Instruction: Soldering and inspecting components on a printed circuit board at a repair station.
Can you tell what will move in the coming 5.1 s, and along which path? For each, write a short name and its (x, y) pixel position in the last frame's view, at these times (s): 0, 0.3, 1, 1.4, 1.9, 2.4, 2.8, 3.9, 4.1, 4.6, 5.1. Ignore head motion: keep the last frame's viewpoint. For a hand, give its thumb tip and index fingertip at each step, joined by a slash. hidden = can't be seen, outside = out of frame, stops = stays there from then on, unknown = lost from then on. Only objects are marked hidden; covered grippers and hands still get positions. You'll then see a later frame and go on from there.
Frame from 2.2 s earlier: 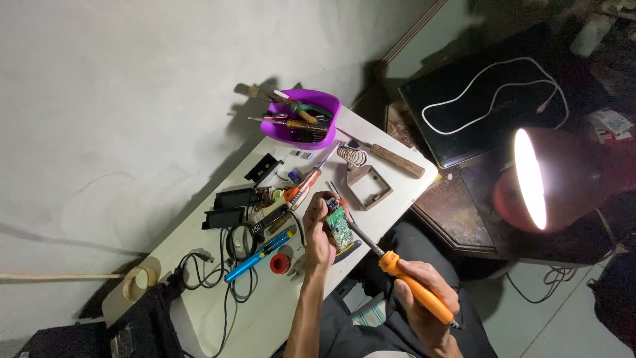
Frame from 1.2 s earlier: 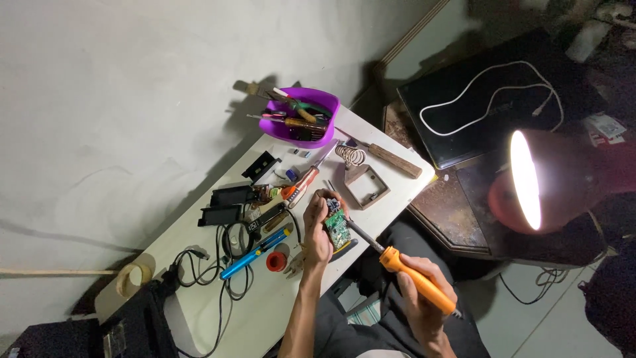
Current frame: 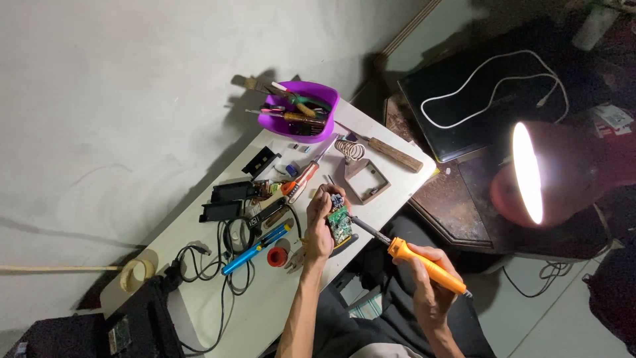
orange soldering iron: (418, 261) (420, 259) (420, 257) (424, 250) (426, 244) (426, 245) (427, 246) (427, 249) (427, 249) (427, 247) (426, 243)
right hand: (414, 257)/(411, 249) (417, 253)/(410, 248) (417, 254)/(413, 245) (417, 251)/(416, 240) (422, 240)/(415, 235) (423, 243)/(417, 236) (423, 244)/(417, 237) (421, 246)/(418, 237) (420, 246)/(417, 236) (421, 245)/(418, 235) (425, 237)/(417, 233)

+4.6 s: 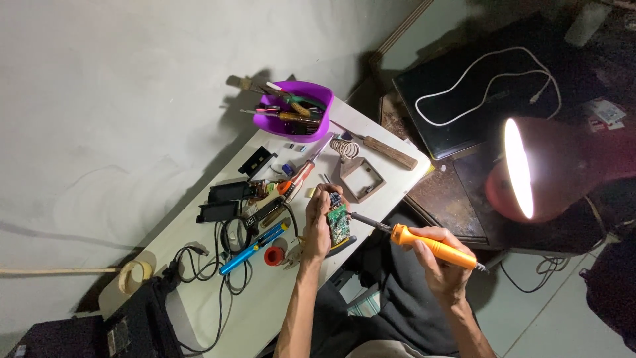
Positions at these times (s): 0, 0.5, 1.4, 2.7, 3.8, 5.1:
orange soldering iron: (422, 244) (422, 240) (422, 241) (419, 246) (411, 258) (413, 255)
right hand: (417, 242)/(414, 232) (421, 234)/(413, 231) (420, 235)/(413, 231) (416, 244)/(411, 237) (402, 257)/(404, 245) (409, 252)/(407, 243)

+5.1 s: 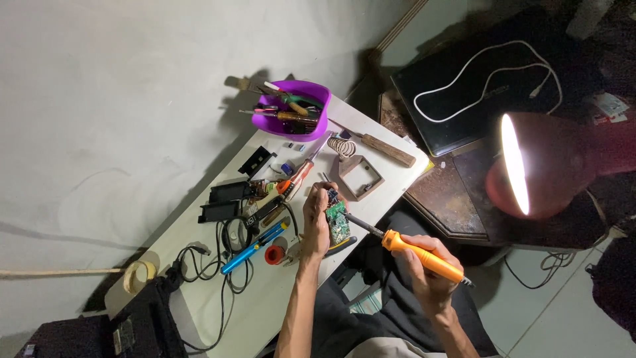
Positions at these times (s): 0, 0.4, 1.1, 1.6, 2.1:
orange soldering iron: (411, 252) (414, 250) (427, 253) (442, 250) (455, 250)
printed circuit board: (337, 222) (337, 222) (333, 214) (332, 212) (355, 211)
left hand: (322, 192)/(336, 191) (322, 192)/(336, 191) (316, 191)/(318, 182) (335, 205)/(331, 190) (347, 200)/(342, 187)
right hand: (408, 249)/(406, 240) (411, 247)/(408, 239) (425, 249)/(420, 241) (440, 247)/(434, 240) (453, 247)/(448, 239)

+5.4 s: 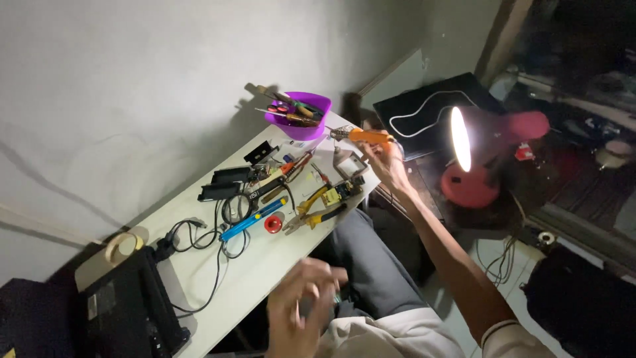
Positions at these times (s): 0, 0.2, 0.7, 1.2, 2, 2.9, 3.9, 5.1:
printed circuit board: (343, 191) (343, 191) (343, 191) (343, 191) (343, 191) (343, 191) (353, 181) (334, 180)
left hand: (328, 276)/(345, 284) (344, 245)/(350, 245) (338, 317)/(322, 299) outside (330, 322)/(314, 300) (360, 233)/(358, 221) (360, 185)/(352, 167) (340, 181)/(332, 179)
right hand: (360, 145)/(359, 136) (367, 185)/(368, 173) (374, 237)/(368, 256) (344, 255)/(349, 270) (353, 348)/(349, 316) (341, 306)/(348, 303) (349, 295)/(347, 296) (351, 198)/(348, 194)

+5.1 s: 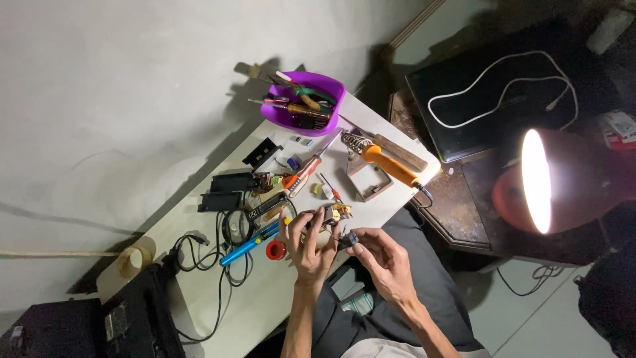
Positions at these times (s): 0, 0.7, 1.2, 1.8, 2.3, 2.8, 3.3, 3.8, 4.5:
printed circuit board: (335, 216) (322, 220) (319, 215) (308, 214) (299, 213) (309, 217) (314, 217) (311, 222) (329, 229)
left hand: (342, 223)/(330, 223) (331, 218)/(318, 203) (327, 220)/(311, 203) (321, 214)/(298, 203) (312, 218)/(286, 208) (320, 227)/(297, 207) (329, 221)/(307, 208) (323, 226)/(305, 210) (342, 239)/(321, 214)
right hand: (354, 248)/(353, 236) (330, 260)/(336, 245) (300, 263)/(306, 246) (292, 267)/(291, 236) (310, 261)/(309, 243) (322, 232)/(326, 208) (323, 255)/(333, 223) (323, 258)/(326, 238) (347, 234)/(342, 228)

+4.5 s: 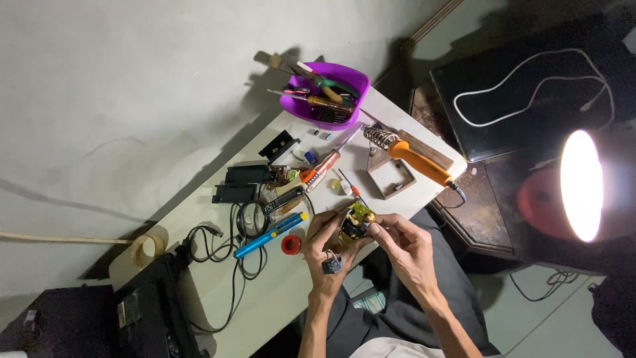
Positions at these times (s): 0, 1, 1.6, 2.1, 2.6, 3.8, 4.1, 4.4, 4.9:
printed circuit board: (354, 225) (351, 228) (339, 235) (338, 233) (338, 226) (318, 222) (325, 218) (333, 222) (341, 220)
thin metal tool with red band: (355, 190) (355, 190) (355, 190) (355, 190) (355, 190) (356, 191) (363, 226) (358, 236) (359, 236)
left hand: (369, 235)/(347, 209) (356, 233)/(350, 225) (346, 250)/(329, 228) (347, 239)/(328, 227) (315, 235)/(322, 218) (307, 221)/(321, 202) (315, 230)/(312, 207) (315, 218)/(336, 201) (319, 216)/(347, 198)
right hand: (374, 231)/(368, 224) (356, 234)/(357, 222) (362, 236)/(368, 221) (346, 238)/(350, 224) (349, 230)/(345, 212) (363, 201)/(361, 197) (368, 223)/(364, 214) (369, 245)/(359, 232) (364, 247)/(360, 239)

